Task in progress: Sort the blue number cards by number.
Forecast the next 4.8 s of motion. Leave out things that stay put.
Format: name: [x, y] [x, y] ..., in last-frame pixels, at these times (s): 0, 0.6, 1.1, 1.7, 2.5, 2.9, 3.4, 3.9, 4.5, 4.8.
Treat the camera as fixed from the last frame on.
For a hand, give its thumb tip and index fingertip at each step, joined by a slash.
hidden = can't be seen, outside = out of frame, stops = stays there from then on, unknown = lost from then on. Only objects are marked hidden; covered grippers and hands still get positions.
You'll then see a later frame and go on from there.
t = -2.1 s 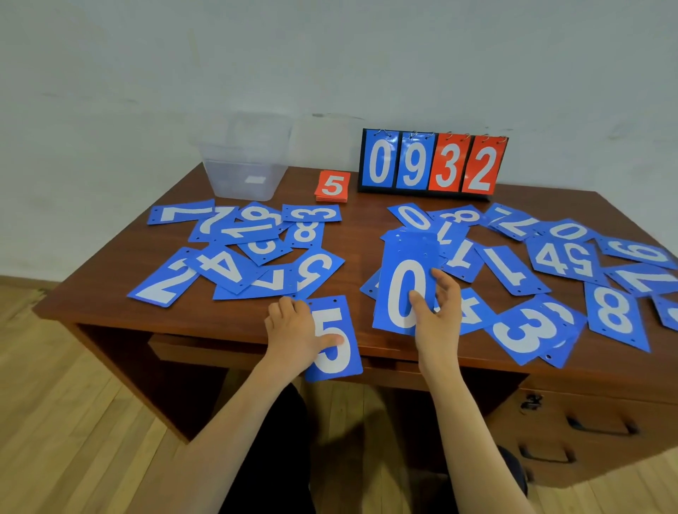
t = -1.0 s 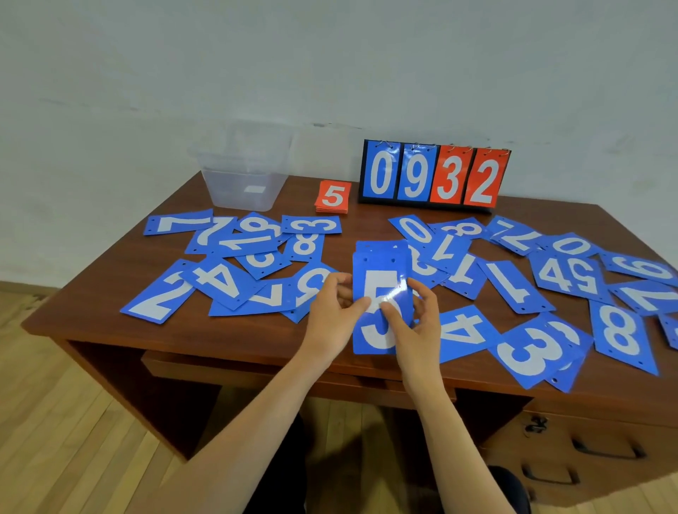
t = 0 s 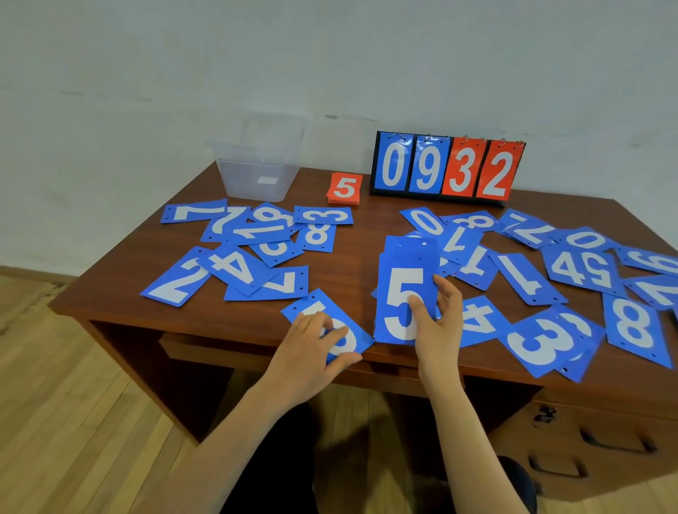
stack of blue number cards: [407, 290] [408, 293] [413, 294] [406, 280] [377, 273] [401, 277] [379, 273] [392, 276] [409, 278] [409, 280]
blue card number 5: [327, 325] [319, 328] [342, 334] [363, 285] [367, 276] [395, 279] [375, 275] [389, 279] [409, 282] [409, 284]
blue card number 7: [272, 284] [272, 284] [272, 284] [272, 284] [295, 289] [328, 298] [327, 298] [332, 307] [344, 300] [331, 310]
blue card number 4: [236, 268] [236, 268] [236, 268] [236, 268] [241, 274] [254, 315] [269, 296] [254, 282] stops
left hand: [358, 350]/[348, 323] [326, 331]/[316, 308] [342, 338]/[341, 310] [355, 288]/[354, 264] [319, 300]/[321, 286] [343, 275]/[348, 260] [275, 291]/[277, 279] [327, 290]/[332, 262] [354, 292]/[351, 269] [350, 289]/[322, 279]
right hand: [411, 292]/[432, 273] [415, 296]/[436, 278] [420, 295]/[440, 277] [416, 286]/[421, 267] [385, 272]/[406, 255] [408, 276]/[428, 260] [387, 271]/[409, 254] [399, 274]/[421, 259] [419, 277]/[441, 261] [417, 278]/[440, 262]

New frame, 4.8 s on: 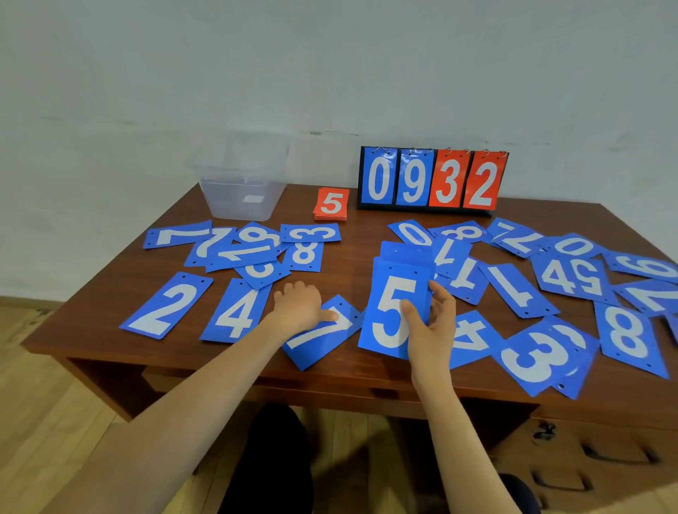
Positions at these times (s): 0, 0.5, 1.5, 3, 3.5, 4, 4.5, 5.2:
stack of blue number cards: [397, 301] [406, 313] [373, 241] [402, 277] [393, 273] [394, 274] [418, 285] [417, 295]
blue card number 5: [395, 309] [404, 321] hidden hidden hidden hidden hidden hidden
blue card number 7: [321, 332] [319, 329] [371, 248] hidden hidden hidden hidden hidden
blue card number 3: [310, 233] [310, 233] [311, 231] [400, 279] [396, 277] [396, 276] [420, 290] [420, 301]
blue card number 8: [304, 255] [304, 255] [304, 255] [304, 255] [306, 248] [342, 267] [334, 302] [329, 296]
left hand: [339, 310]/[310, 301] [328, 295]/[320, 290] [330, 240]/[318, 220] [370, 272]/[371, 255] [330, 260]/[309, 250] [344, 269]/[341, 265] [336, 316]/[334, 266] [327, 297]/[307, 276]
right hand: [405, 299]/[428, 281] [415, 309]/[437, 292] [383, 236]/[394, 224] [414, 282]/[413, 256] [412, 278]/[409, 250] [413, 275]/[413, 247] [418, 285]/[427, 263] [421, 295]/[430, 271]

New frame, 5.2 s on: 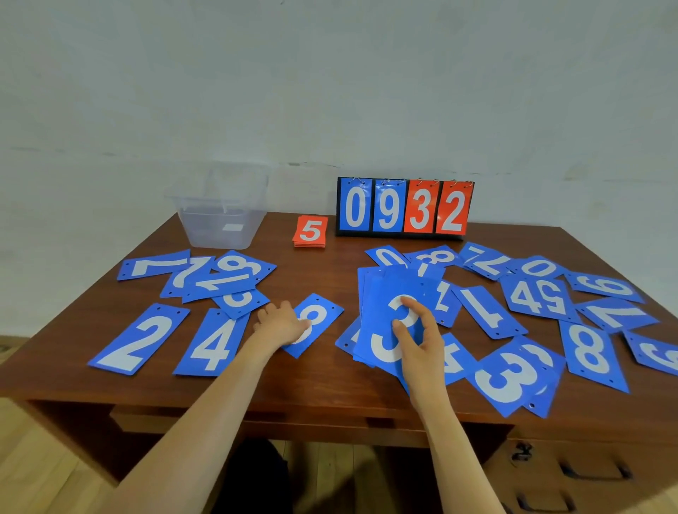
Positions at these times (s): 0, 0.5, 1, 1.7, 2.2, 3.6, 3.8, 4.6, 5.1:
stack of blue number cards: [391, 320] [379, 319] [322, 304] [305, 300] [322, 309] [334, 326] [341, 327] [374, 320] [337, 310]
blue card number 4: [212, 343] [212, 343] [212, 343] [212, 343] [212, 343] [216, 349] [231, 355] [357, 320] [334, 310]
blue card number 8: [307, 323] [297, 296] [316, 311] [307, 303] [326, 312] hidden hidden hidden hidden
blue card number 1: [219, 284] [219, 284] [219, 284] [228, 281] [248, 265] [339, 331] [346, 332] hidden hidden
left hand: [305, 325]/[285, 304] [294, 295]/[290, 294] [317, 311]/[305, 298] [221, 290]/[223, 290] [234, 266]/[241, 262] [236, 355]/[198, 325] [229, 350]/[213, 318] [345, 309]/[335, 308] [302, 290]/[288, 282]
right hand: [395, 320]/[402, 296] [384, 320]/[389, 299] [323, 304]/[341, 278] [317, 296]/[311, 279] [336, 306]/[329, 289] [348, 320]/[336, 308] [357, 322]/[340, 309] [385, 316]/[404, 279] [338, 308]/[360, 276]

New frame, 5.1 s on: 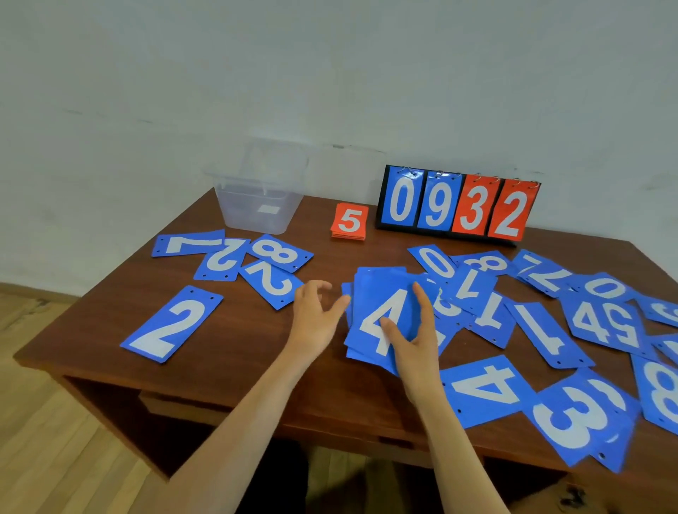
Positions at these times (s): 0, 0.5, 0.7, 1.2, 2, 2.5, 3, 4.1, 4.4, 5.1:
stack of blue number cards: [383, 318] [369, 305] [375, 307] [404, 323] [437, 350] [413, 327] [358, 291] [398, 302] [406, 316] [410, 337]
blue card number 4: [382, 320] [371, 306] [377, 309] [404, 323] [435, 348] hidden hidden hidden hidden hidden
blue card number 2: [271, 283] [272, 286] [304, 310] [327, 337] [352, 302] [413, 331] [354, 294] [398, 308] [408, 323] [417, 350]
blue card number 8: [279, 252] [279, 252] [279, 252] [279, 252] [279, 252] [279, 252] [279, 251] [317, 295] [307, 304] [299, 330]
left hand: [345, 292]/[330, 280] [309, 301]/[291, 294] [305, 314]/[313, 301] [340, 323]/[320, 305] [344, 290]/[340, 274] [407, 312]/[391, 301] [311, 271]/[299, 254] [323, 310]/[330, 280] [325, 314]/[313, 291] [315, 333]/[287, 303]
right hand: [385, 317]/[411, 283] [372, 302]/[394, 276] [377, 305]/[401, 281] [408, 319]/[437, 294] [443, 348]/[467, 321] [442, 311]/[445, 295] [369, 287]/[386, 260] [406, 301]/[421, 277] [417, 313]/[433, 290] [424, 335]/[441, 309]

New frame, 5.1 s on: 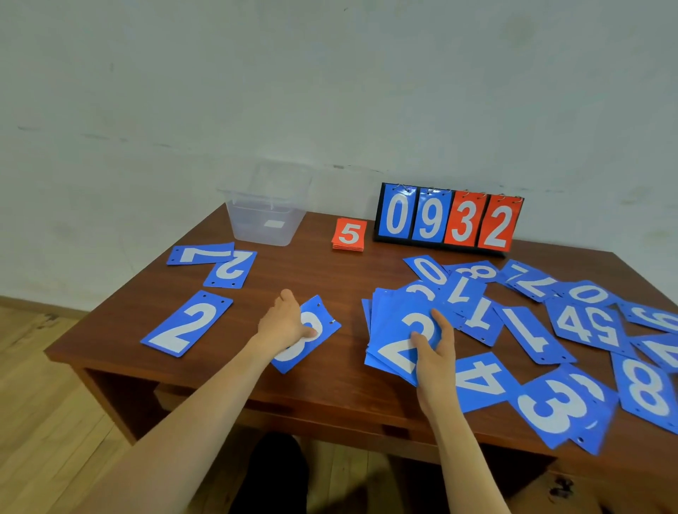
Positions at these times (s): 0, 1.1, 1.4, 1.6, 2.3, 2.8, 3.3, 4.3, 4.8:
stack of blue number cards: [404, 333] [347, 318] [335, 319] [342, 319] [385, 329] [400, 328] [346, 289] [337, 295] [391, 317]
blue card number 2: [188, 323] [188, 323] [196, 323] [252, 320] [280, 321] [363, 302] [344, 292] [335, 298] [391, 322]
blue card number 8: [302, 333] [347, 322] [334, 323] [342, 323] [386, 335] [400, 330] hidden hidden hidden
blue card with 2 and 1 on its two sides: [230, 269] [230, 269] [230, 269] [230, 269] [230, 269] [230, 269] [230, 269] [277, 304] [299, 308]
left hand: [318, 332]/[292, 305] [269, 301]/[266, 285] [249, 329]/[233, 315] [271, 335]/[277, 317] [288, 324]/[264, 291] [357, 289]/[348, 281] [315, 273]/[304, 265] [279, 314]/[258, 287] [289, 285]/[289, 280]
right hand: [416, 330]/[431, 308] [359, 315]/[361, 288] [347, 317]/[339, 298] [354, 316]/[349, 298] [394, 326]/[393, 308] [408, 321]/[408, 301] [350, 284]/[371, 258] [347, 289]/[359, 271] [402, 312]/[415, 295]

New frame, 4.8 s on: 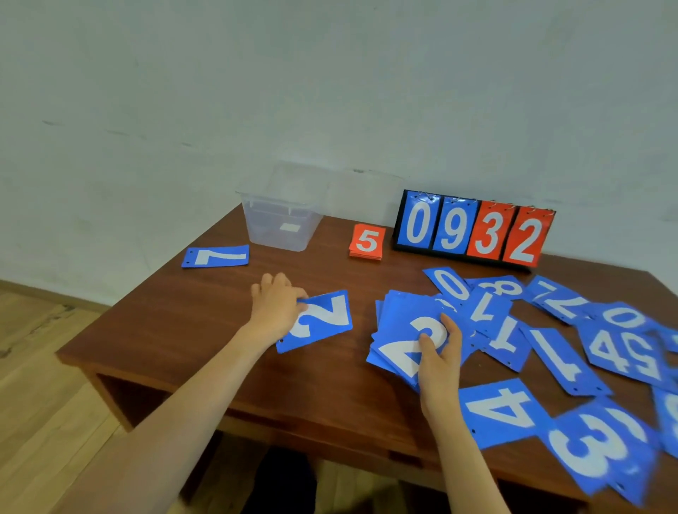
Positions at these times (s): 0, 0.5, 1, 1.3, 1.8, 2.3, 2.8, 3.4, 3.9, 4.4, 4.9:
stack of blue number cards: [412, 336] [425, 344] [410, 337] [377, 315] [320, 286] [345, 295] [404, 330] [420, 346] [400, 324] [370, 328] [372, 333]
blue card number 2: [412, 342] [430, 352] [412, 345] hidden hidden hidden hidden hidden hidden hidden hidden
blue card with 2 and 1 on its two sides: [314, 320] [328, 312] [357, 315] [360, 316] [321, 289] [344, 298] [409, 334] [426, 354] hidden hidden hidden
blue card number 7: [216, 256] [216, 256] [216, 256] [216, 256] [214, 255] [288, 295] [322, 346] [358, 314] [395, 329] [370, 332] [371, 337]
left hand: [305, 295]/[305, 290] [330, 285]/[321, 299] [350, 312]/[347, 287] [353, 308]/[347, 284] [248, 268]/[232, 255] [300, 303]/[292, 298] [333, 354]/[312, 301] [351, 313]/[348, 312] [391, 327]/[364, 284] [376, 316]/[353, 268] [369, 335]/[366, 303]
right hand: [424, 331]/[439, 313] [442, 338]/[457, 319] [417, 331]/[431, 310] [370, 303]/[391, 286] [329, 281]/[336, 260] [351, 291]/[362, 272] [420, 323]/[432, 302] [434, 342]/[458, 314] [406, 324]/[462, 293] [373, 315]/[400, 274] [376, 337]/[407, 296]

